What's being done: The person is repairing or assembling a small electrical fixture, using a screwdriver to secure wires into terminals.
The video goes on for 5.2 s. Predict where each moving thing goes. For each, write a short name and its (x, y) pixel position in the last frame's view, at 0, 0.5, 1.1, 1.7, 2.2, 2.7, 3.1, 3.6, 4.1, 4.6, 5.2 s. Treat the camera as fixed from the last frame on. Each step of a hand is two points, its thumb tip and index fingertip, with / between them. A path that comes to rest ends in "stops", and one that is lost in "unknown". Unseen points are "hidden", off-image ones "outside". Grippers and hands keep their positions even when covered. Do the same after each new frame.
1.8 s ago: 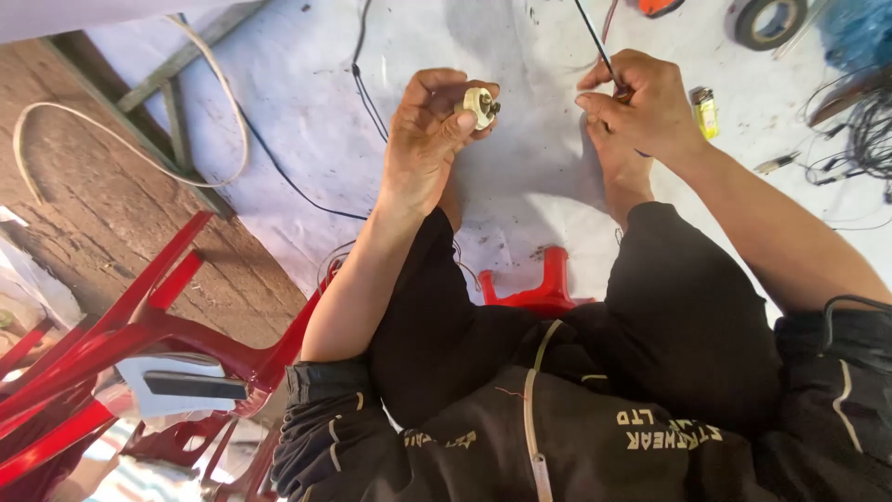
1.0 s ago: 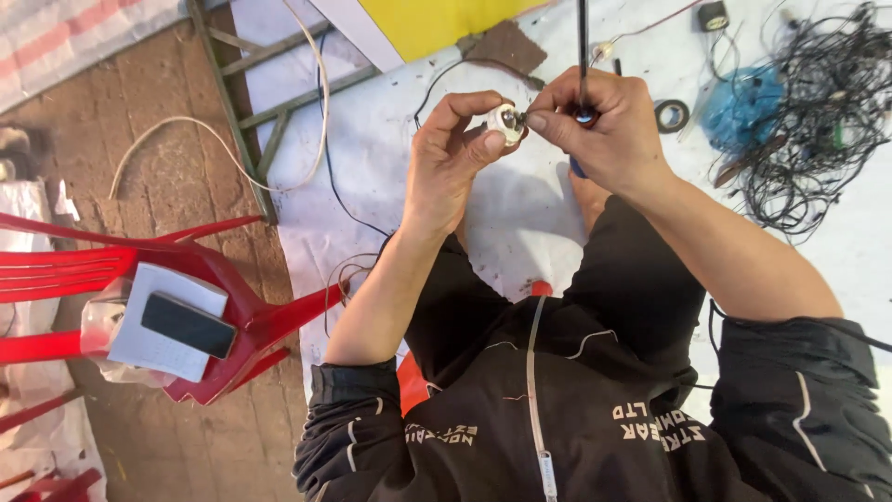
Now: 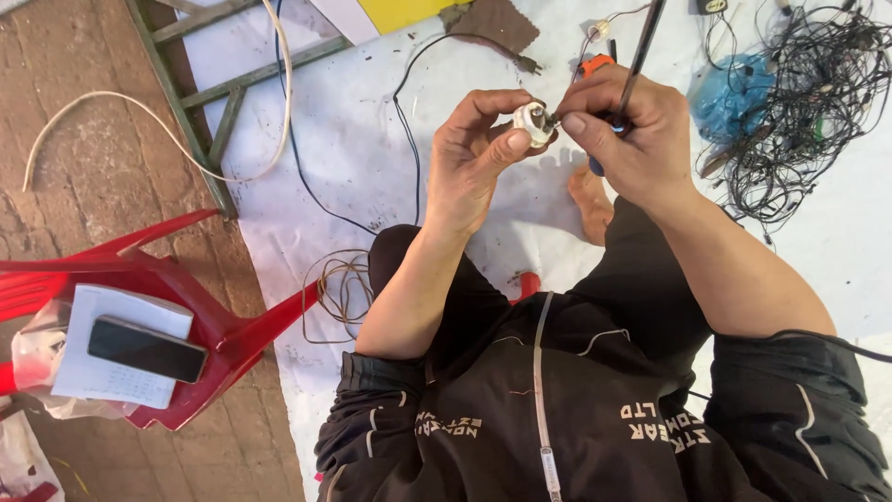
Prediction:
white ceramic lamp socket: (534, 123) (529, 114) (540, 130) (533, 113) (527, 121) (526, 121) (528, 122) (531, 123) (533, 129) (533, 124) (503, 109)
blue and orange screwdriver: (620, 120) (619, 120) (612, 117) (608, 116) (602, 134) (607, 127) (612, 135) (612, 133) (611, 131) (608, 138) (608, 138)
left hand: (525, 133)/(526, 103) (516, 117)/(524, 95) (532, 109)/(546, 112) (518, 106)/(528, 92) (509, 112)/(523, 99) (510, 124)/(517, 101) (510, 121)/(520, 103) (514, 121)/(524, 103) (513, 117)/(528, 107) (520, 132)/(533, 101) (495, 124)/(485, 62)
right hand: (565, 115)/(562, 120) (562, 109)/(564, 102) (552, 118)/(557, 122) (547, 116)/(559, 119) (545, 118)/(558, 120) (553, 118)/(556, 120) (545, 125)/(560, 115) (550, 121)/(562, 117) (547, 148)/(560, 109) (539, 147)/(557, 107) (558, 133)/(559, 121)

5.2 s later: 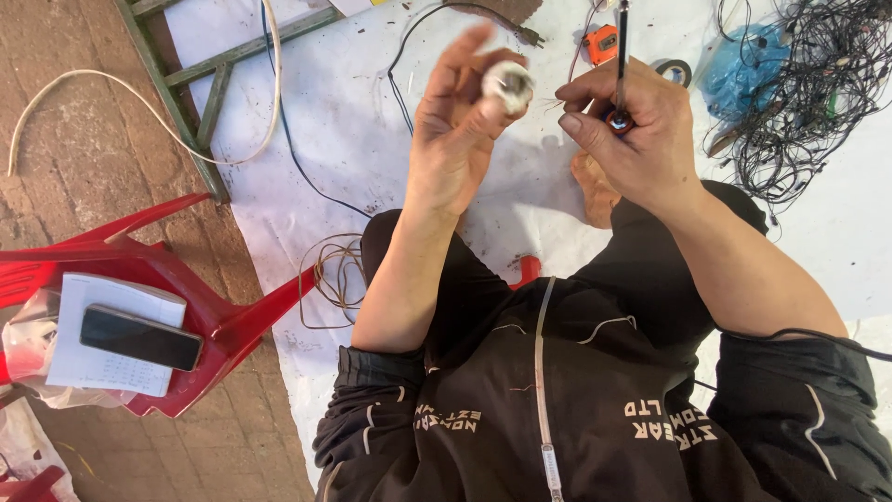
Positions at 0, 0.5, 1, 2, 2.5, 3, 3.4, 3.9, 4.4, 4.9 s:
white ceramic lamp socket: (507, 86) (437, 61) (380, 56) (364, 55) (415, 76) (486, 98) (515, 108) (489, 86) (398, 72) (385, 68)
blue and orange screwdriver: (619, 117) (722, 43) (552, 158) (544, 163) (572, 136) (612, 90) (629, 105) (610, 106) (580, 158) (547, 185)
left hand: (499, 102)/(488, 34) (410, 57)/(456, 40) (348, 62)/(372, 36) (332, 59)/(361, 28) (387, 70)/(421, 42) (520, 112)/(502, 72) (546, 123)/(512, 94) (477, 91)/(494, 55) (381, 80)/(394, 49) (362, 75)/(387, 47)
right hand: (565, 112)/(567, 99) (727, 17)/(715, 25) (560, 199)/(533, 131) (567, 198)/(526, 140) (591, 175)/(554, 117) (617, 133)/(601, 69) (608, 139)/(633, 91) (581, 133)/(583, 87) (590, 187)/(561, 136) (566, 210)/(520, 161)

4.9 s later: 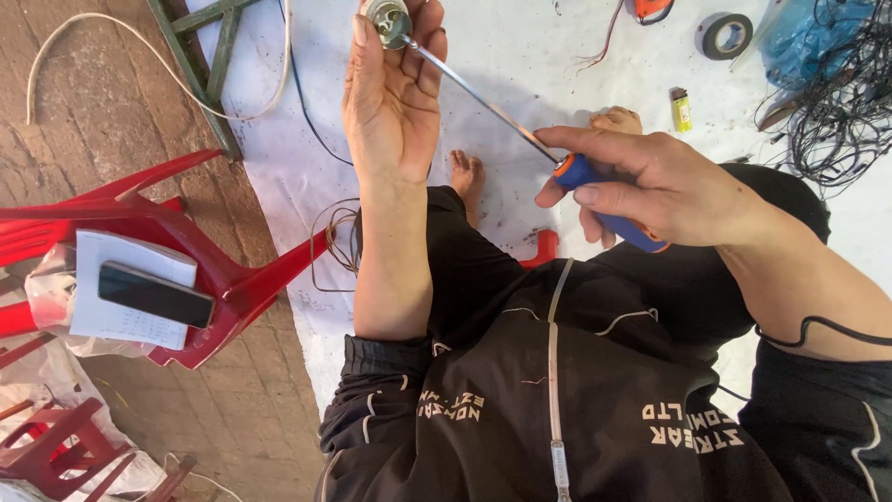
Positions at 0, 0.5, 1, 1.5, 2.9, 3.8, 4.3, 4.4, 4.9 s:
white ceramic lamp socket: (387, 22) (396, 35) (395, 38) (404, 36) (366, 20) (355, 43) (352, 43) (354, 38) (416, 42)
blue and orange screwdriver: (564, 166) (550, 159) (526, 172) (519, 176) (532, 131) (559, 93) (561, 92) (545, 90) (562, 107)
left hand: (361, 31)/outside (371, 36)/(390, 13) (369, 35)/(390, 10) (380, 35)/(395, 9) (377, 37)/outside (393, 61)/(317, 15) (360, 43)/(339, 2) (339, 37)/(333, 2) (397, 37)/(422, 22)
right hand: (583, 196)/(536, 137) (573, 179)/(524, 120) (549, 188)/(501, 129) (544, 192)/(501, 130) (537, 154)/(575, 173) (598, 128)/(578, 82) (574, 137)/(605, 77) (588, 150)/(643, 82) (654, 206)/(738, 200)

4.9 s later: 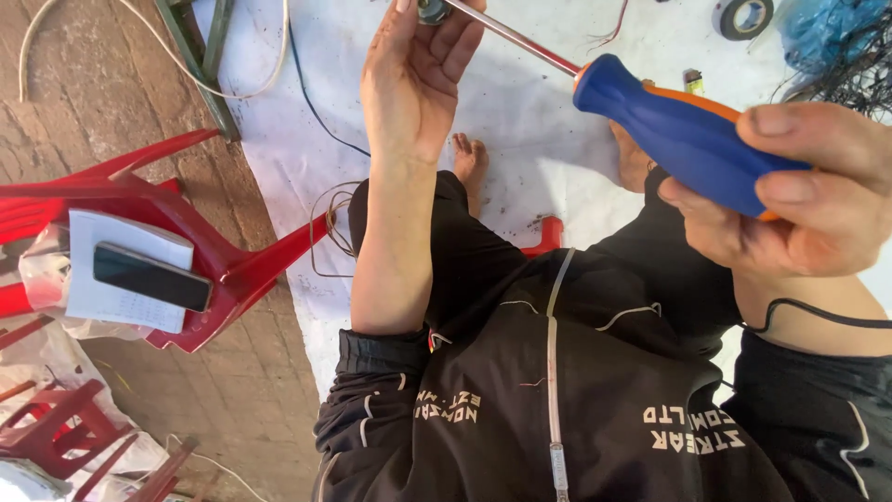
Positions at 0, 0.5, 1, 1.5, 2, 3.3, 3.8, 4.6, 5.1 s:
white ceramic lamp socket: (432, 10) (439, 9) (433, 12) (432, 11) (430, 10) (444, 12) (462, 15) (477, 20) (477, 21)
blue and orange screwdriver: (587, 81) (579, 89) (572, 92) (571, 90) (567, 91) (570, 63) (575, 68) (620, 62) (607, 48)
left hand: (411, 3)/outside (414, 9)/outside (409, 11)/outside (410, 10)/outside (410, 12)/outside (423, 9)/outside (443, 9)/outside (456, 14)/(472, 10) (456, 13)/(475, 8)
right hand: (681, 189)/(776, 181) (650, 196)/(720, 207) (641, 204)/(724, 194) (639, 209)/(731, 200) (630, 207)/(715, 202) (698, 184)/(708, 177) (675, 178)/(691, 182) (697, 220)/(807, 123) (713, 151)/(796, 117)

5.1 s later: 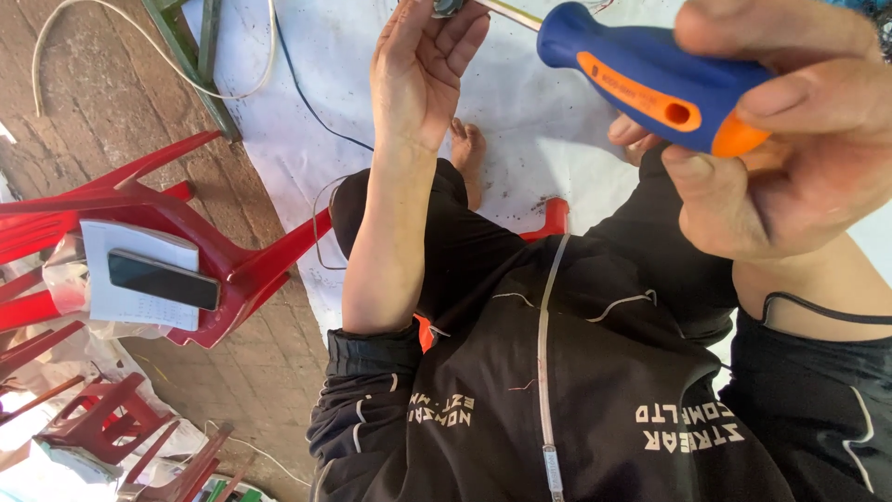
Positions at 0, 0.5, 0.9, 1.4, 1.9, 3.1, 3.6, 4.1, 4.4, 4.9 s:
white ceramic lamp socket: (446, 7) (455, 6) (459, 6) (455, 8) (505, 15) (514, 57) (509, 54) (500, 41) outside outside
blue and orange screwdriver: (559, 35) (555, 54) (574, 63) (572, 68) (642, 36) (691, 31) (679, 34) (683, 24) (674, 32) (667, 74)
left hand: (423, 0)/outside (433, 1)/outside outside (436, 0)/outside outside (519, 54)/(516, 46) (507, 64)/(515, 39) (507, 35)/(499, 32) outside (447, 3)/outside
right hand: (683, 138)/(762, 100) (678, 172)/(709, 157) (628, 198)/(723, 141) (603, 194)/(677, 111) (691, 95)/(746, 59) (713, 79)/(776, 39) (704, 63)/(755, 38) (715, 56)/(769, 25) (719, 57)/(760, 23) (835, 188)/outside

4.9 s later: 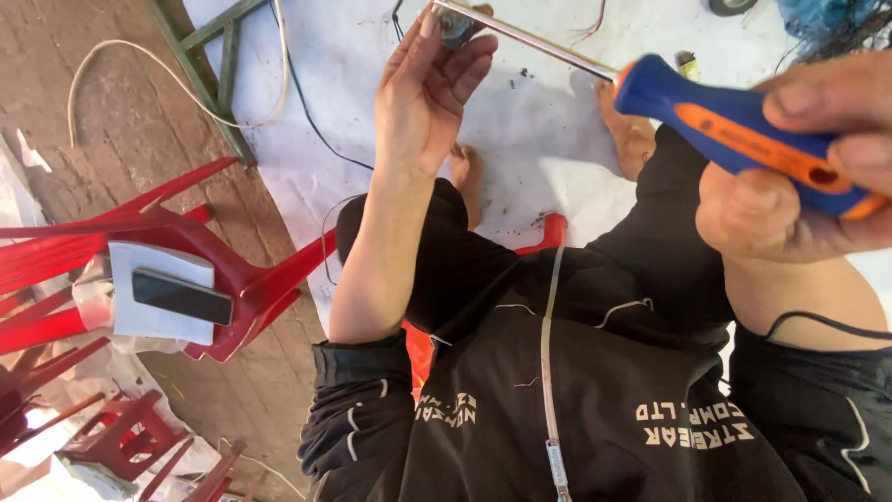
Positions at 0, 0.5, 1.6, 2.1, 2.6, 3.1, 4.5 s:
white ceramic lamp socket: (454, 24) (463, 2) (470, 12) (461, 14) (406, 16) (382, 19) hidden
blue and orange screwdriver: (631, 85) (646, 113) (620, 114) (597, 103) (541, 89) (557, 78) (578, 71)
left hand: (430, 30)/(451, 7) (436, 4)/outside (443, 6)/outside (437, 10)/outside (391, 16)/outside (364, 19)/outside (379, 37)/(364, 6)
right hand: (792, 184)/(869, 173) (747, 215)/(823, 212) (686, 216)/(767, 208) (658, 214)/(762, 170) (609, 212)/(613, 148) (610, 120)/(592, 66) (575, 103)/(596, 66)

